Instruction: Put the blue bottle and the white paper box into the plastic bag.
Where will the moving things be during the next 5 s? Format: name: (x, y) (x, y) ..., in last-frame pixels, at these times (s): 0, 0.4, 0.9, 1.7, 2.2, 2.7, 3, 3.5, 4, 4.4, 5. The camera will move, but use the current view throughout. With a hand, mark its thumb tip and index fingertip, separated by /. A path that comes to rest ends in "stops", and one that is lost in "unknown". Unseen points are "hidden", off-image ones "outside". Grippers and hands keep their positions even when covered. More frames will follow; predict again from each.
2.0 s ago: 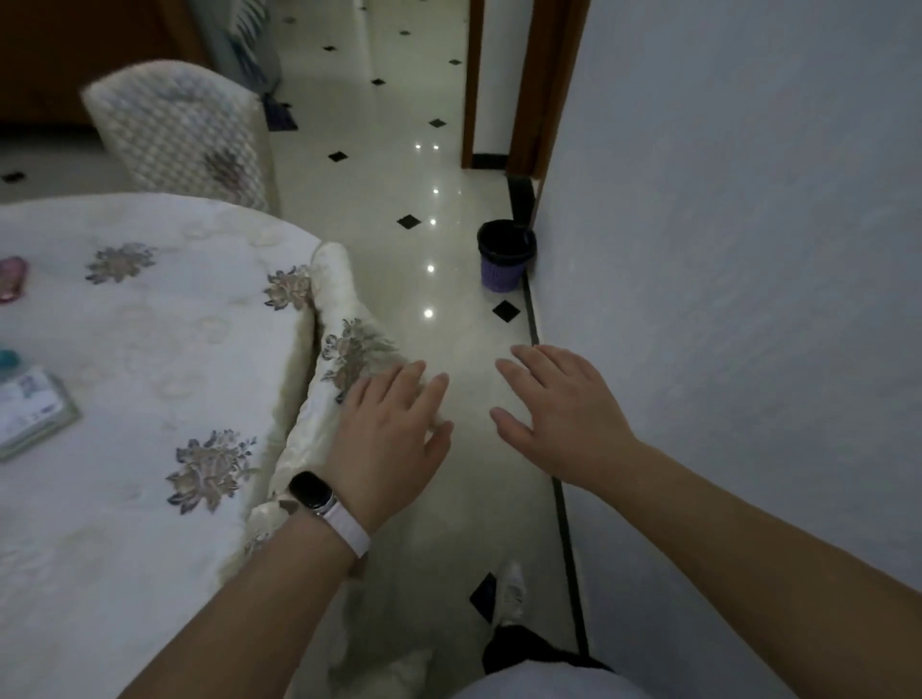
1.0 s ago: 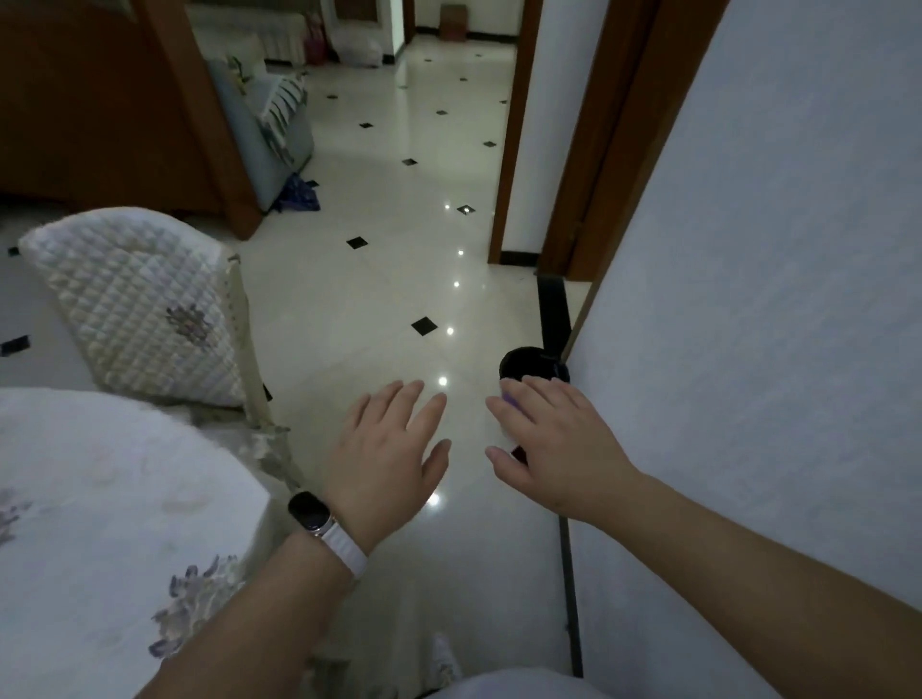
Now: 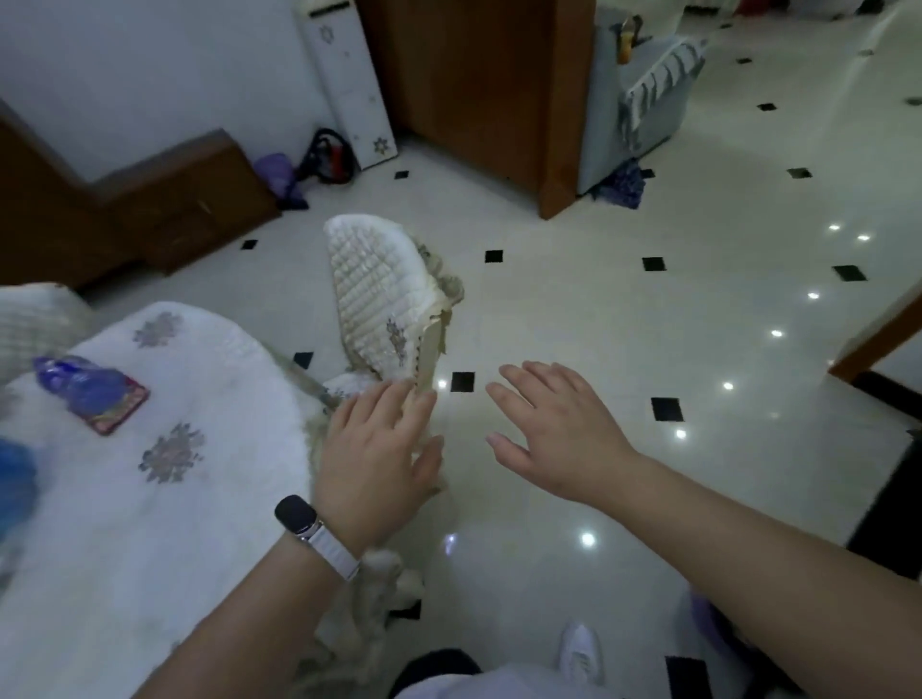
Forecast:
light blue bottle with teal cap: (12, 487) (12, 487) (12, 487) (12, 487) outside outside (10, 507) outside outside hidden hidden
left hand: (431, 438)/(422, 398) (255, 469)/(236, 442) (47, 539)/(27, 526) outside outside outside outside outside unknown
right hand: (496, 435)/(502, 391) (324, 425)/(327, 390) (128, 464)/(140, 434) outside outside outside outside outside outside unknown

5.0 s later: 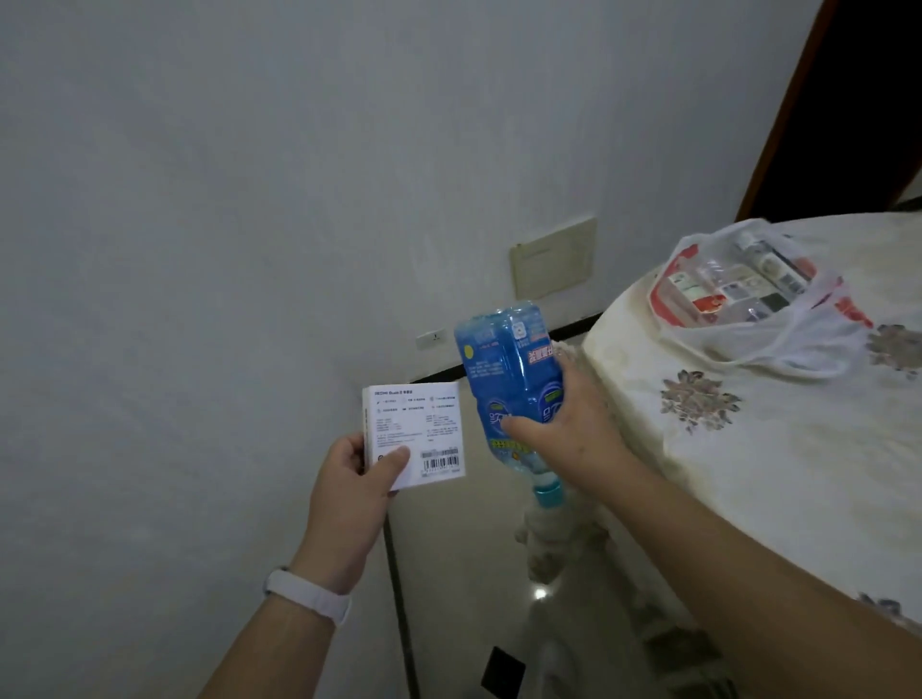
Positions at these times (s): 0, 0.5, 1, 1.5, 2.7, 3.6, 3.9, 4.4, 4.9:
light blue bottle with teal cap: (516, 393) (558, 276) (536, 200) (602, 200) (760, 243) (743, 273) (741, 276) (744, 265) (749, 269)
white paper box: (413, 434) (468, 287) (470, 204) (539, 188) (783, 194) (783, 267) (784, 268) (786, 247) (794, 249)
left hand: (399, 450)/(390, 437) (456, 295)/(451, 287) (457, 205)/(456, 200) (524, 186)/(526, 181) (770, 169)/(777, 167) (783, 238)/(792, 245) (787, 236)/(794, 240) (795, 198)/(818, 211) (719, 195)/(733, 210)
right hand: (497, 422)/(528, 363) (542, 291)/(572, 259) (516, 203)/(549, 185) (579, 196)/(613, 186) (756, 209)/(774, 224) (747, 250)/(748, 254) (752, 239)/(742, 266) (738, 223)/(724, 248) (692, 194)/(685, 218)

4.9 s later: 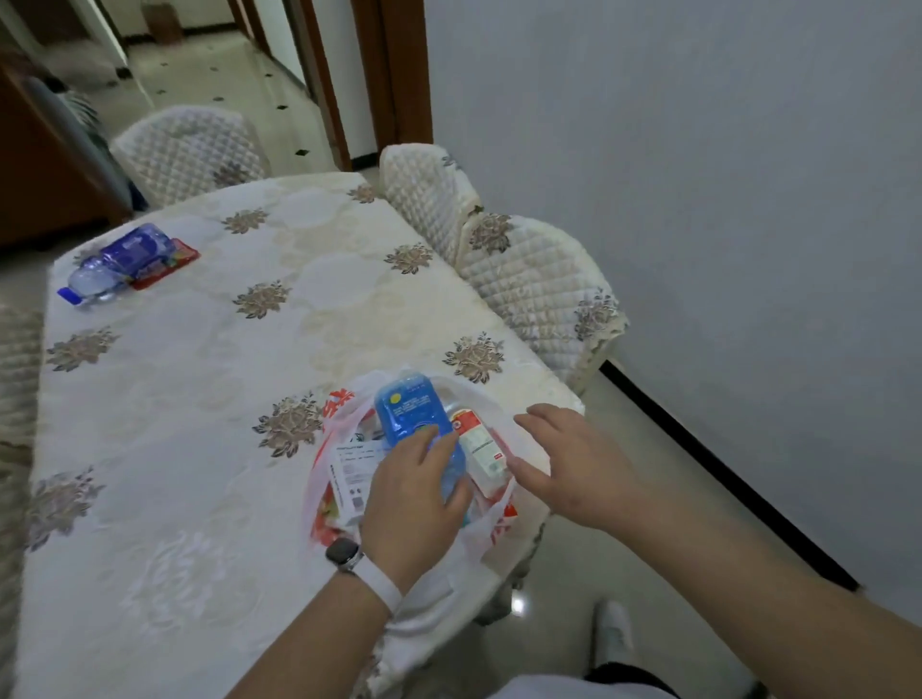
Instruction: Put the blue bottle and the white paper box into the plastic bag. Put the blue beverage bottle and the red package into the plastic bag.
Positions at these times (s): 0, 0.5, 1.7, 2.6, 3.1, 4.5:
left hand: (466, 473)/(453, 432) (673, 365)/(654, 336) (674, 180)/(663, 169) (539, 113)/(522, 108) (465, 101)/(450, 101) (327, 53)/(314, 55)
right hand: (510, 457)/(517, 418) (709, 370)/(697, 343) (708, 172)/(703, 159) (552, 101)/(540, 95) (482, 87)/(473, 83) (337, 41)/(328, 44)

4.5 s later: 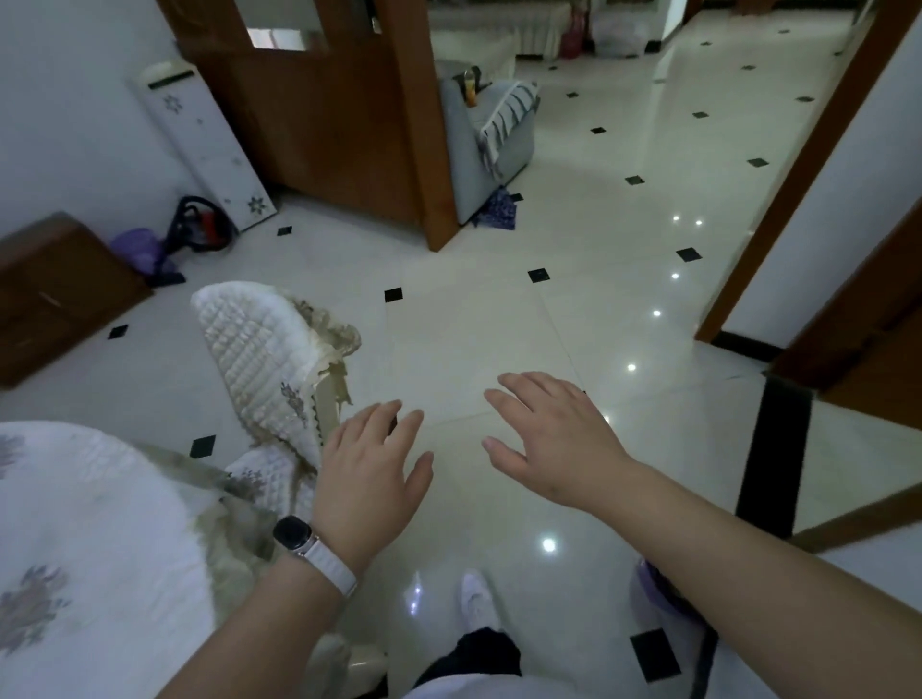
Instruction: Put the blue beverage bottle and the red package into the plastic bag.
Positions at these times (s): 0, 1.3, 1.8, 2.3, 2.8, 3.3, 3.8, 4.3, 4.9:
left hand: (422, 456)/(409, 422) (321, 177)/(309, 176) (254, 172)/(238, 170) (133, 183)/(117, 184) (48, 253)/(24, 260) outside outside outside outside
right hand: (492, 438)/(499, 399) (345, 162)/(343, 158) (275, 149)/(270, 148) (161, 163)/(153, 162) (46, 222)/(31, 229) outside outside outside outside

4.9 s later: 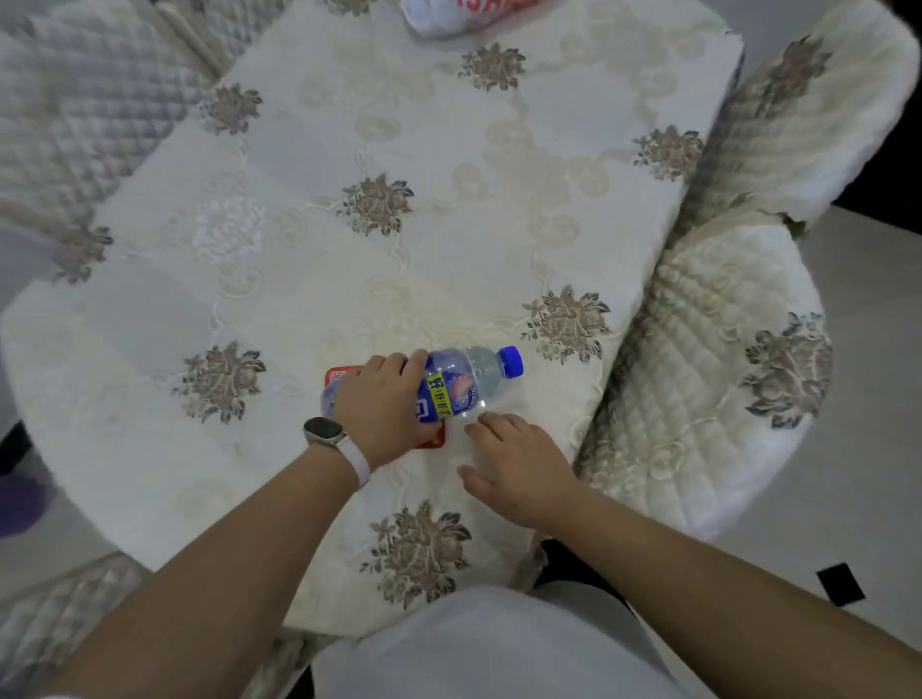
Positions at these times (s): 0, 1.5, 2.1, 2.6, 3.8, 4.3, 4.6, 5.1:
beverage bottle with dark blue label and cap: (421, 386) (268, 428) (599, 522) outside outside outside outside outside
red snack packet: (389, 415) (410, 444) (725, 567) outside outside outside outside outside
left hand: (435, 430)/(417, 365) (294, 463)/(258, 414) (638, 578)/(607, 490) outside outside outside outside outside
right hand: (463, 469)/(473, 434) (414, 463)/(424, 451) (749, 617)/(775, 590) outside outside outside outside outside

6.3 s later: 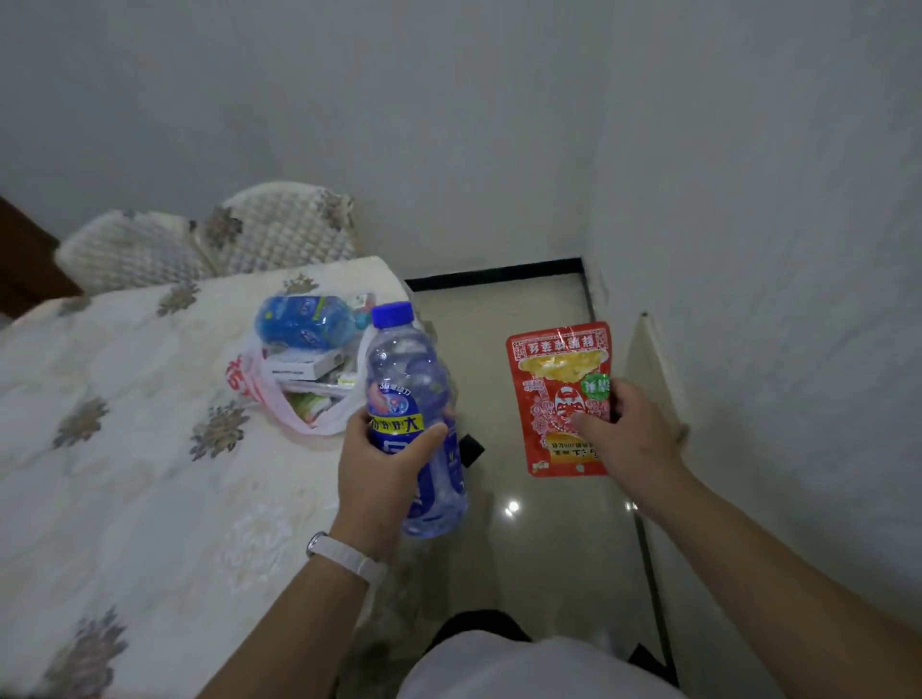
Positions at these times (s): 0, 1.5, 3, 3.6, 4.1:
beverage bottle with dark blue label and cap: (412, 422) (246, 309) (308, 336) (306, 325) (306, 325)
red snack packet: (562, 401) (273, 271) (302, 257) stops
white plastic bag with red print: (305, 368) (305, 368) (339, 358) (329, 354) (337, 335)
left hand: (437, 429)/(400, 405) (256, 294)/(230, 310) (328, 315)/(301, 349) (384, 332)/(356, 328) (279, 310)/(279, 290)
right hand: (568, 407)/(577, 388) (291, 310)/(298, 310) (373, 290)/(372, 294) (332, 281)/(347, 279) (328, 278)/(339, 277)

